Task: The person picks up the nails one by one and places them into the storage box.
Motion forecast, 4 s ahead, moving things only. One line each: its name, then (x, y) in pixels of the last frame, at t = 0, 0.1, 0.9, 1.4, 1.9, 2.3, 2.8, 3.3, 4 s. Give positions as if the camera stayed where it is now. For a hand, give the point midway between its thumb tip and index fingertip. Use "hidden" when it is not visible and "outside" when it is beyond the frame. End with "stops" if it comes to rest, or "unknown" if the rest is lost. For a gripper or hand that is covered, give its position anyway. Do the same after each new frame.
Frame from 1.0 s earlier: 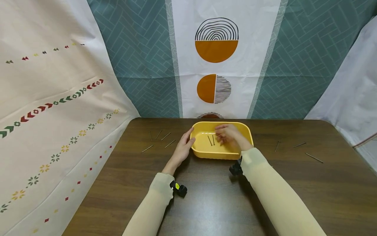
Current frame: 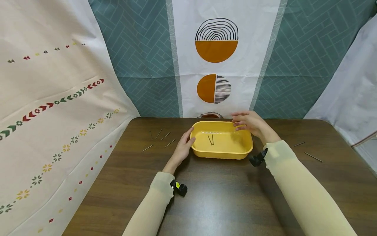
right hand: (231, 117) (234, 116) (259, 117) (269, 118) (282, 121) (291, 129) (303, 136) (310, 143) (310, 148)

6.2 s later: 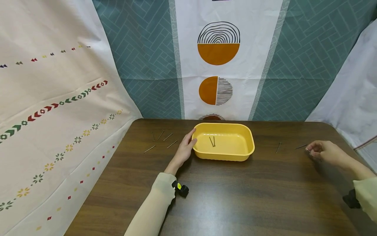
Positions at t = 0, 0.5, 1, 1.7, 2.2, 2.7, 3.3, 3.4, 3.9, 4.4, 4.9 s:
metal nail: (311, 155) (304, 152) (299, 148) (283, 140) (271, 134) (260, 130) (248, 129) (246, 129) (237, 129) (234, 130) (228, 132)
right hand: (309, 153) (301, 151) (296, 147) (280, 138) (268, 133) (257, 129) (245, 127) (243, 127) (234, 127) (231, 127) (226, 129)

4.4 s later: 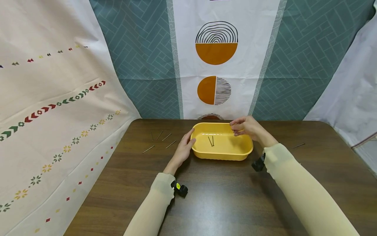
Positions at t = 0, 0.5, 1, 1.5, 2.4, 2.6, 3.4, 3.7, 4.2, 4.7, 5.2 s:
metal nail: (232, 129) (227, 132) (219, 137) (217, 139) (216, 141) stops
right hand: (229, 126) (224, 129) (217, 131) (215, 132) (214, 137) (214, 137) (214, 137) (214, 136) (217, 130) (227, 125) (244, 123)

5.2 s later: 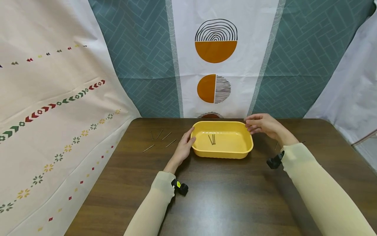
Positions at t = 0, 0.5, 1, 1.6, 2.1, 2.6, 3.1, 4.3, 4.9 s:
metal nail: (303, 142) (303, 142) (303, 142) (303, 142) (303, 142) (303, 142) (296, 143) (281, 135) (273, 132)
right hand: (244, 121) (267, 124) (283, 130) (297, 137) (296, 141) (294, 143) (296, 143) (279, 131) (270, 129)

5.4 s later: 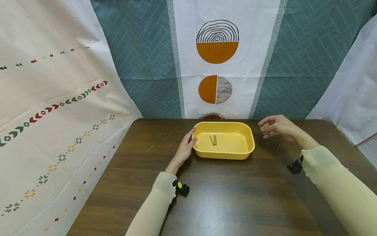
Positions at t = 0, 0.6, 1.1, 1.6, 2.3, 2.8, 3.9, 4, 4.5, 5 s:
metal nail: (262, 129) (250, 129) (242, 129) (234, 130) (225, 134) (220, 137) (219, 140) stops
right hand: (258, 127) (247, 126) (239, 126) (231, 128) (223, 129) (218, 130) (216, 136) stops

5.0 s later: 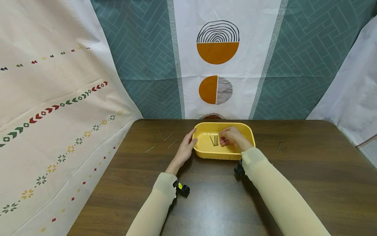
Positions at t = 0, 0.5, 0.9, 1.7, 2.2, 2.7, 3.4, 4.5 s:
right hand: (217, 135) (218, 130) (225, 126) (251, 120) (268, 122) (270, 130) (275, 139) (274, 145)

